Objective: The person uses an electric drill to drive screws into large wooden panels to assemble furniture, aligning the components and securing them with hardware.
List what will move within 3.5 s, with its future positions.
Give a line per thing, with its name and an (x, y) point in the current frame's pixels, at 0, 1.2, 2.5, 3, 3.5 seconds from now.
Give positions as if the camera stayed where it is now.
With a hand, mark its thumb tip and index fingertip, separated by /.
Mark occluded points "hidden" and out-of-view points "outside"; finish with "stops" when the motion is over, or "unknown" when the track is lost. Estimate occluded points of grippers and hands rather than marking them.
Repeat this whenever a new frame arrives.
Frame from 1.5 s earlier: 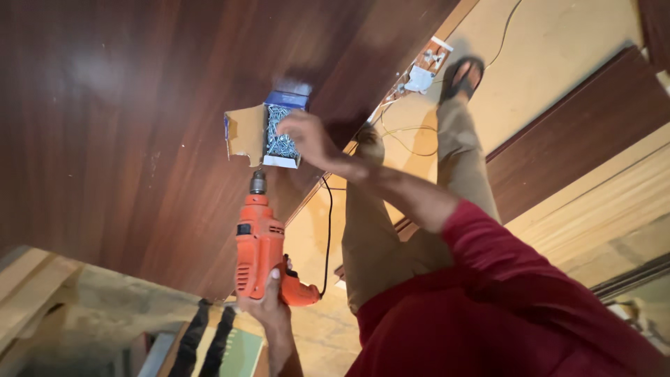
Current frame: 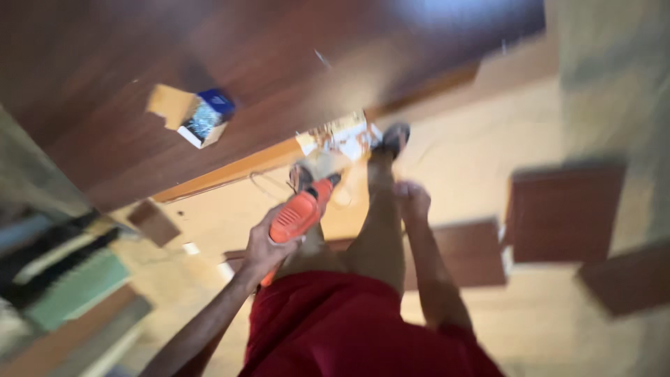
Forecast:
orange corded electric drill: (298, 216) (161, 346) outside hidden hidden
blue cardboard box of screws: (203, 118) (203, 140) (106, 248) (70, 200) outside
left hand: (302, 238)/(288, 201) (159, 357)/(164, 346) outside unknown
right hand: (404, 181)/(396, 182) (184, 149)/(186, 140) (88, 256)/(93, 246) (49, 208)/(60, 200) outside

